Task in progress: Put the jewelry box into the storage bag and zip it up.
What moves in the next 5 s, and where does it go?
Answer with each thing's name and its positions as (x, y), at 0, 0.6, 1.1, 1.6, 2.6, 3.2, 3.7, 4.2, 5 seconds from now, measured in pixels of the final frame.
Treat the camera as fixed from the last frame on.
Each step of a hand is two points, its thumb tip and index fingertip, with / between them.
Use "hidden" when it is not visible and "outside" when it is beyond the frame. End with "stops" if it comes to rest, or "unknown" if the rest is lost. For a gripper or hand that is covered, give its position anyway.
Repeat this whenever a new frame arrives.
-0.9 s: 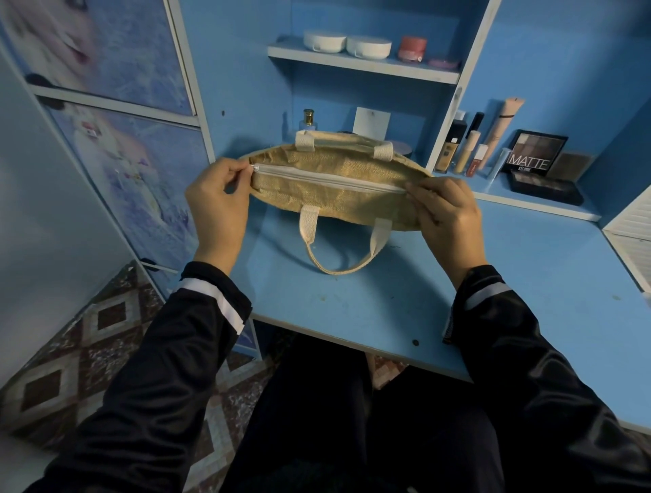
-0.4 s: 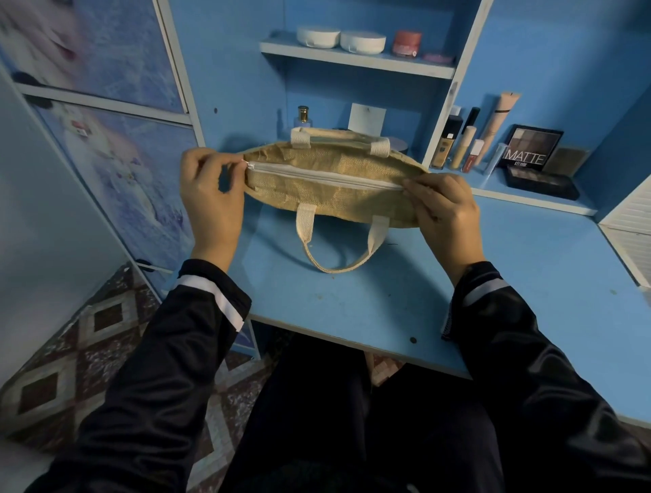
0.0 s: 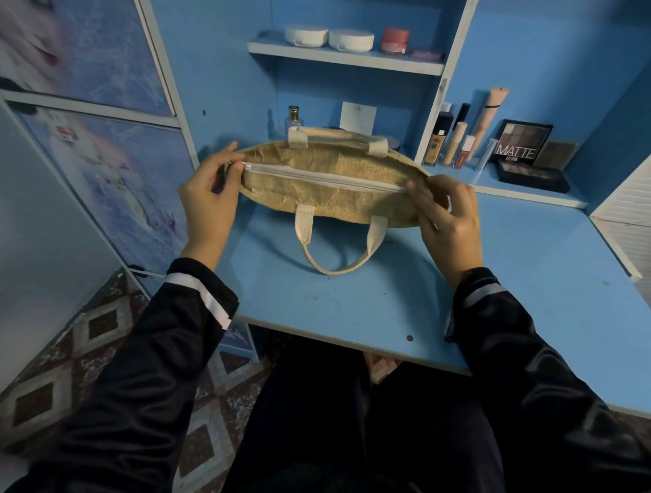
tan burlap zippered tote bag: (332, 185) (338, 177) (343, 178) (368, 159) (398, 157) (399, 151) (428, 153) (506, 167) (551, 174)
left hand: (238, 167)/(243, 159) (252, 152)/(257, 138) (252, 154)/(256, 139) (268, 130)/(276, 115) (332, 101)/(320, 65) (352, 96)/(315, 37) (373, 103)/(335, 45) (468, 129)/(429, 63) (509, 141)/(485, 82)
right hand: (425, 195)/(418, 177) (423, 200)/(414, 176) (414, 236)/(422, 186) (451, 195)/(457, 162) (495, 110)/(515, 79) (479, 124)/(521, 78) (510, 129)/(557, 83) (607, 148)/outside outside

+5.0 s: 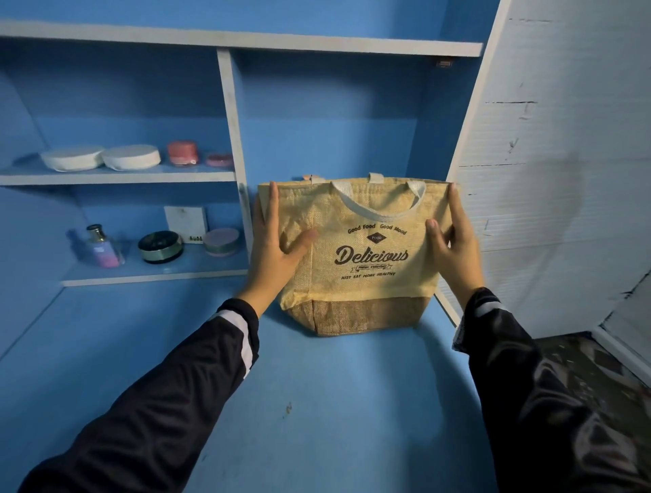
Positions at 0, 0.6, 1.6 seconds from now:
left hand: (312, 233)/(269, 187) (345, 260)/(297, 209) (334, 275)/(292, 224)
right hand: (428, 222)/(451, 188) (405, 255)/(446, 211) (411, 269)/(447, 228)

